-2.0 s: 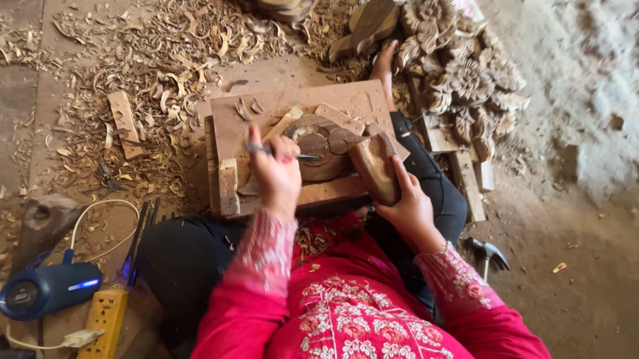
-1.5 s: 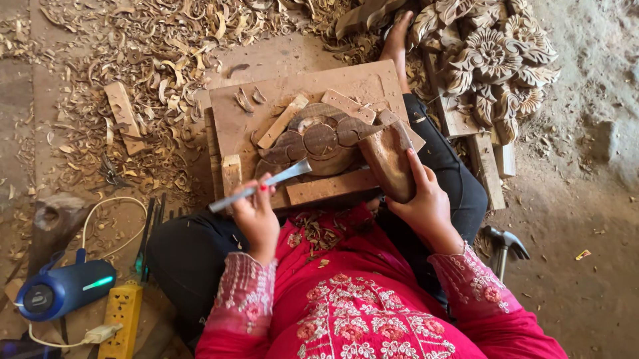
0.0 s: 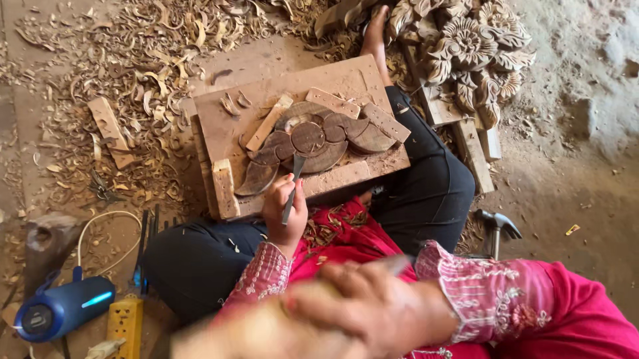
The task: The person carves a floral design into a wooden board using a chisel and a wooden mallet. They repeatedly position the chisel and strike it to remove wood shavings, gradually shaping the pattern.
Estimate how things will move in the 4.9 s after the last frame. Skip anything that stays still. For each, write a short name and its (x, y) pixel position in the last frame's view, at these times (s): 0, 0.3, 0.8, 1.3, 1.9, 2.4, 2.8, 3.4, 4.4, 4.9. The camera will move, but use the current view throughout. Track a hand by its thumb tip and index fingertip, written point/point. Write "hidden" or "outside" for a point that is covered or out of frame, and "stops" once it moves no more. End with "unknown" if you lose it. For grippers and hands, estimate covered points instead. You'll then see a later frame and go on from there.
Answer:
wooden mallet: (275, 329) (255, 325) (343, 210) (382, 166) (381, 164) (386, 148) (340, 89) (374, 65) (382, 147) (344, 82)
metal chisel: (292, 190) (291, 191) (293, 198) (251, 116) (293, 121) (300, 136) (301, 143) (302, 133) (305, 119) (304, 139)
left hand: (301, 183)/(292, 185) (301, 183)/(292, 184) (298, 190)/(300, 182) (263, 114)/(265, 116) (305, 130)/(297, 125) (311, 139)/(302, 132) (305, 140)/(306, 135) (303, 144)/(298, 134) (316, 131)/(306, 127) (313, 141)/(304, 138)
right hand: (328, 299)/(283, 282) (327, 285)/(286, 282) (365, 254)/(361, 201) (388, 202)/(397, 151) (385, 198)/(396, 148) (393, 183)/(413, 128) (381, 107)/(351, 59) (370, 113)/(399, 48) (389, 184)/(409, 132) (385, 77)/(364, 59)

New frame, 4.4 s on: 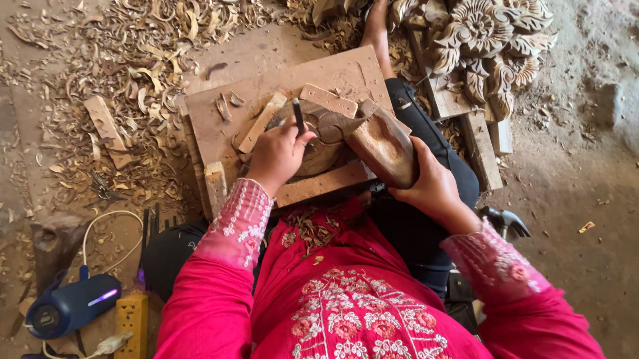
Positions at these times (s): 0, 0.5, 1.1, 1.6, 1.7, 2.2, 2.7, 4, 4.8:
wooden mallet: (385, 150) (335, 95) (377, 103) (378, 143) (379, 144) (497, 72) (357, 107) (474, 207) (488, 210)
metal chisel: (301, 122) (301, 142) (316, 179) (282, 127) (292, 123) (309, 133) (311, 144) (328, 165) (373, 180)
left hand: (313, 134)/(302, 130) (311, 143)/(301, 141) (313, 170)/(310, 165) (303, 132)/(293, 129) (310, 130)/(300, 128) (318, 138)/(309, 137) (318, 142)/(310, 142) (352, 171)/(341, 160) (406, 192)/(394, 190)
right hand: (392, 189)/(414, 133) (382, 85)/(355, 71) (383, 159)/(414, 90) (386, 186)/(406, 129) (387, 188)/(407, 130) (412, 131)/(480, 53) (385, 132)/(378, 66) (453, 236)/(511, 199) (462, 242)/(529, 205)

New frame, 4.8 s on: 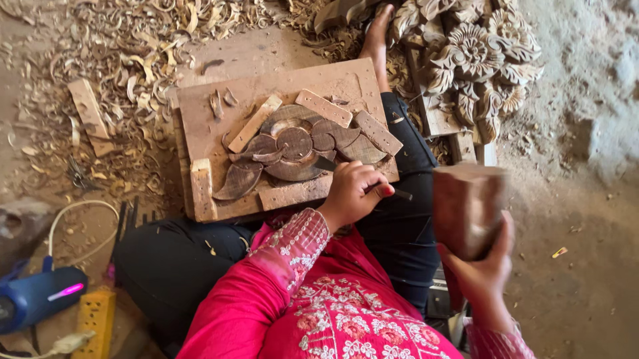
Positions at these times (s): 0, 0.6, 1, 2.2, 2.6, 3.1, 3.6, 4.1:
wooden mallet: (469, 216) (527, 235) (531, 228) (451, 235) (458, 237) (411, 233) (449, 253) (393, 185)
metal chisel: (363, 179) (362, 184) (356, 176) (365, 206) (340, 204) (339, 192) (333, 196) (331, 189)
left hand: (395, 193)/(382, 191) (388, 197)/(379, 194) (388, 189)/(377, 188) (381, 214)/(373, 214) (366, 213)/(348, 221) (364, 193)/(353, 201) (353, 191)/(340, 199) (358, 193)/(343, 201)
right hand: (443, 246)/(506, 214) (441, 265)/(520, 221) (445, 261)/(497, 220) (429, 267)/(487, 226) (433, 268)/(496, 229) (398, 275)/(444, 234) (388, 278)/(423, 237) (380, 221)/(428, 165)

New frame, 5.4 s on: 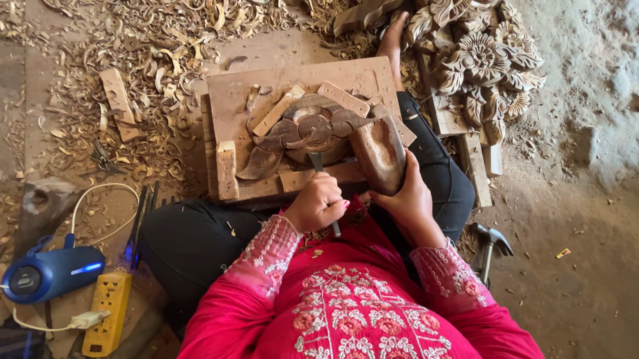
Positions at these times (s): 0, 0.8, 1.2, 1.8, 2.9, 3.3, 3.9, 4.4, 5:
wooden mallet: (380, 155) (333, 282) (340, 334) (350, 240) (389, 166) (391, 166) (391, 167) (376, 174) (285, 289)
metal chisel: (326, 194) (323, 188) (319, 184) (313, 173) (271, 146) (260, 173) (277, 187) (296, 188) (297, 191)
left hand: (345, 205)/(328, 209) (341, 200)/(324, 207) (338, 198)/(322, 204) (340, 198)/(326, 200) (268, 140)/(269, 129) (267, 172)/(263, 168) (280, 187)/(274, 185) (303, 185)/(293, 185) (305, 186)/(302, 188)
right hand: (373, 196)/(410, 150) (371, 317)/(359, 272) (371, 318)/(350, 276) (375, 273)/(367, 228) (387, 202)/(408, 152) (389, 202)/(410, 153) (389, 203)/(411, 154) (384, 224)/(402, 172) (320, 289)/(254, 304)

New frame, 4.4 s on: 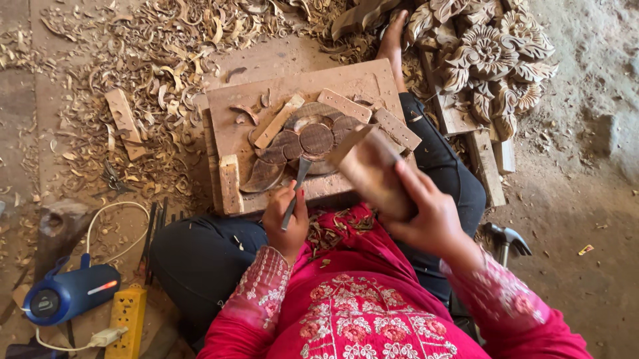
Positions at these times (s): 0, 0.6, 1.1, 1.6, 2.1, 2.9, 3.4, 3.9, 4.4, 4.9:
wooden mallet: (374, 175) (278, 306) (282, 303) (300, 255) (396, 178) (393, 173) (409, 137) (465, 46) (383, 126) (434, 87)
metal chisel: (295, 194) (297, 197) (297, 200) (300, 188) (246, 126) (299, 127) (309, 141) (308, 140) (280, 181) (310, 135)
left hand: (301, 191)/(291, 192) (305, 191)/(302, 194) (305, 194)/(296, 195) (303, 192)/(297, 186) (245, 117)/(248, 122) (309, 137)/(304, 132) (315, 145)/(312, 142) (313, 150)/(308, 138) (293, 170)/(294, 173) (319, 143)/(311, 141)
right hand: (387, 225)/(400, 171) (315, 303)/(244, 326) (344, 297)/(287, 284) (353, 278)/(308, 250) (401, 219)/(421, 160) (400, 213)/(421, 157) (408, 185)/(449, 118) (394, 88)/(397, 52) (392, 173)/(424, 110) (418, 152)/(481, 89)

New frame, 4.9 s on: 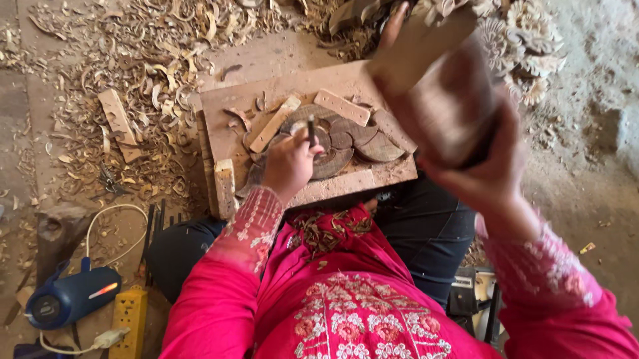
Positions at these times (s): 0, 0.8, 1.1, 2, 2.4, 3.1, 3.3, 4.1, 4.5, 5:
wooden mallet: (441, 92) (394, 69) (395, 152) (376, 111) (369, 96) (381, 137) (394, 157) (478, 202) stops
metal chisel: (312, 134) (314, 149) (277, 201) (308, 160) (319, 146) (312, 203) (325, 181) (319, 163) (303, 156) (336, 220)
left hand: (321, 143)/(312, 140) (319, 155)/(315, 153) (304, 182)/(303, 181) (331, 145)/(324, 147) (329, 142)/(321, 145) (326, 191)/(321, 182) (326, 185)/(324, 170) (324, 157)/(320, 158) (332, 167)/(326, 162) (361, 249)/(343, 242)
right hand: (423, 159)/(493, 96) (400, 130)/(442, 61) (405, 194)/(426, 140) (411, 130)/(412, 93) (399, 125)/(373, 69) (397, 173)/(412, 115) (401, 197)/(425, 141) (456, 231)/(513, 200) (457, 229)/(518, 200) (457, 227)/(517, 197)

